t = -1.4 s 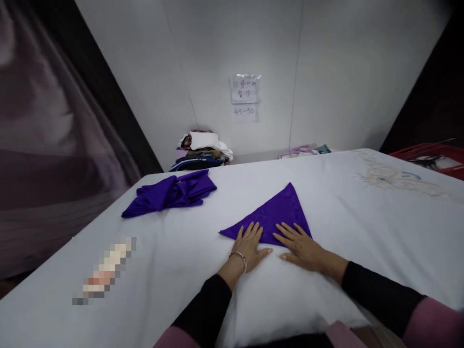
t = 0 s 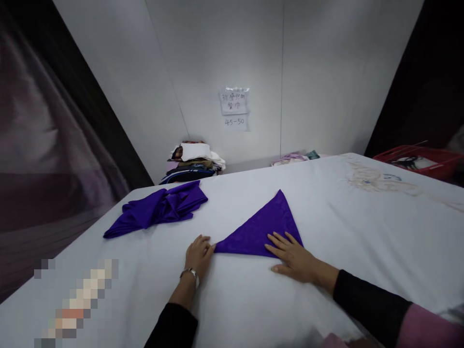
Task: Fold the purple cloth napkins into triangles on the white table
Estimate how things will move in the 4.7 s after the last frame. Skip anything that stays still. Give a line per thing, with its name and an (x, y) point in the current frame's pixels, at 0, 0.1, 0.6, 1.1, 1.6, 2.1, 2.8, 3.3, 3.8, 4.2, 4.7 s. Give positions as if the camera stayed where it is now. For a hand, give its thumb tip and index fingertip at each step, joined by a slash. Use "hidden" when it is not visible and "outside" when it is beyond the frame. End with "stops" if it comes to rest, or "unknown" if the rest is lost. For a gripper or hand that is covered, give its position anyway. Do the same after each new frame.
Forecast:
purple triangular cloth napkin: (266, 232) (266, 232) (266, 232) (266, 232) (266, 232) (266, 232) (264, 230) (251, 232) (248, 226) stops
left hand: (212, 245)/(211, 252) (211, 243)/(210, 249) (275, 262)/(270, 238) (275, 267)/(270, 240) (275, 271)/(271, 240) (275, 267)/(271, 239) (261, 253)/(268, 252) (223, 245)/(232, 241) (271, 273)/(264, 244) (262, 264)/(262, 255) (257, 263)/(260, 270)
right hand: (274, 270)/(265, 246) (274, 270)/(265, 245) (277, 260)/(271, 229) (269, 204)/(273, 194) (271, 200)/(272, 192) (285, 190)/(285, 189) (297, 232)/(292, 216) (299, 252)/(282, 247) (256, 260)/(249, 238) (278, 232)/(268, 223) (283, 229)/(274, 223)

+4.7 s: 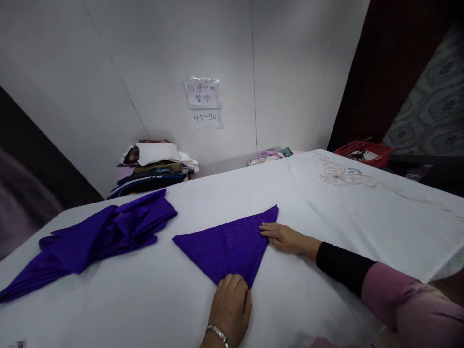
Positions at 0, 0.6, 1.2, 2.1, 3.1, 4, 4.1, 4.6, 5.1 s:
left hand: (244, 291)/(248, 298) (247, 296)/(250, 299) (252, 297)/(251, 298) (188, 231)/(180, 225) (252, 290)/(242, 252) (265, 314)/(256, 269) (267, 314)/(256, 269) (241, 293)/(231, 259) (182, 241)/(177, 234)
right hand: (269, 241)/(258, 234) (267, 226)/(263, 212) (243, 277)/(230, 255) (244, 290)/(229, 266) (245, 274)/(233, 247) (268, 215)/(267, 201) (256, 255)/(248, 231) (257, 289)/(242, 265) unknown

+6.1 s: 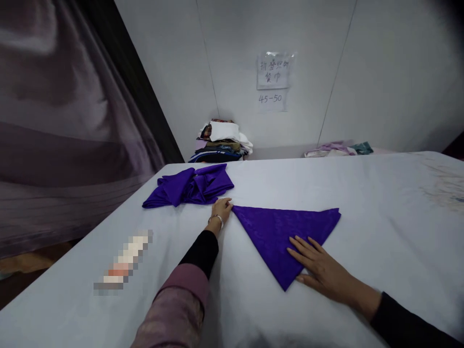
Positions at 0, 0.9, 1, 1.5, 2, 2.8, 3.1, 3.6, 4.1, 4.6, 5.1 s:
left hand: (231, 204)/(232, 200) (303, 295)/(305, 262) (304, 294)/(305, 263) (292, 271)/(294, 271) (287, 272)/(294, 278) (289, 273)/(293, 277) (288, 274)/(294, 280) (295, 283)/(297, 275) (263, 234)/(259, 217) (238, 196)/(233, 191) (287, 240)/(282, 220)
right hand: (299, 278)/(287, 250) (309, 267)/(299, 235) (315, 253)/(307, 227) (340, 205)/(338, 208) (336, 211)/(335, 213) (298, 273)/(286, 239) (316, 227)/(311, 210) (289, 260)/(279, 234) (285, 272)/(274, 245) stops

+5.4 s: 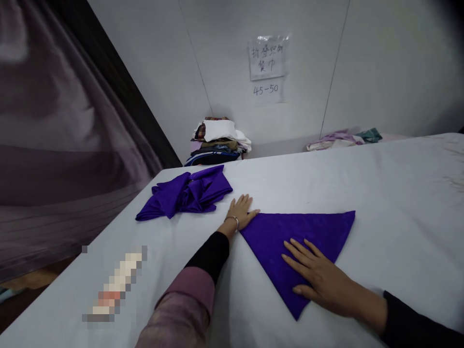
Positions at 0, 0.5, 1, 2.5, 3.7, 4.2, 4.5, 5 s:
purple triangular cloth napkin: (294, 242) (294, 242) (294, 242) (294, 242) (290, 255) (299, 263) (302, 268) (291, 275)
left hand: (259, 211)/(253, 199) (256, 208)/(255, 199) (256, 214)/(248, 203) (310, 300)/(294, 256) (265, 263)/(251, 239) (255, 226)/(256, 209) (260, 238)/(255, 222) (267, 261)/(259, 238)

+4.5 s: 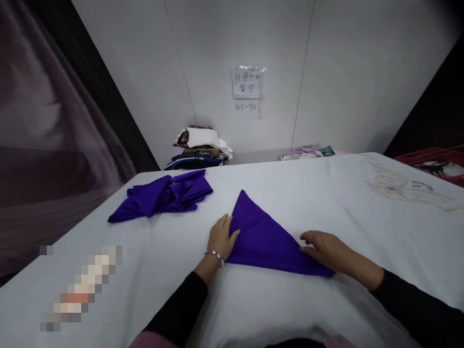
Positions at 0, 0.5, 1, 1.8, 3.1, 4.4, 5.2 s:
left hand: (236, 230)/(232, 217) (241, 248)/(235, 231) (245, 247)/(235, 231) (244, 248)/(236, 232) (244, 248)/(236, 231) (245, 248)/(238, 231) (214, 248)/(218, 239)
right hand: (301, 250)/(297, 244) (237, 268)/(234, 237) (297, 247)/(291, 227) (229, 215)/(231, 203) (244, 197)/(246, 196) unknown

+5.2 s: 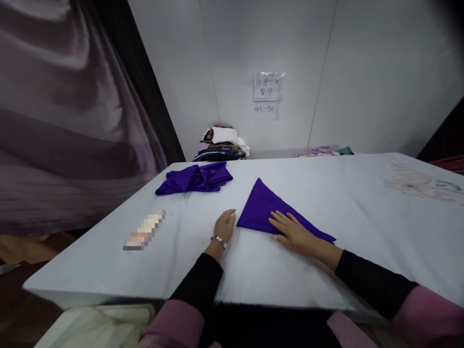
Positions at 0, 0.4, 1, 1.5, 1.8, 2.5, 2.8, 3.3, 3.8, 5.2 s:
left hand: (234, 215)/(237, 211) (238, 226)/(241, 221) (237, 226)/(242, 222) (244, 227)/(248, 223) (245, 226)/(248, 225) (244, 227)/(250, 223) (244, 225)/(253, 223) (240, 227)/(250, 226) (241, 223)/(251, 221) (262, 225)/(264, 223)
right hand: (273, 236)/(267, 220) (277, 232)/(269, 230) (304, 240)/(292, 234) (326, 244)/(315, 236) (326, 246)/(315, 237) (326, 247)/(315, 236) (327, 248)/(315, 235) (325, 246)/(311, 231) (324, 245)/(313, 232) (337, 239)/(328, 232)

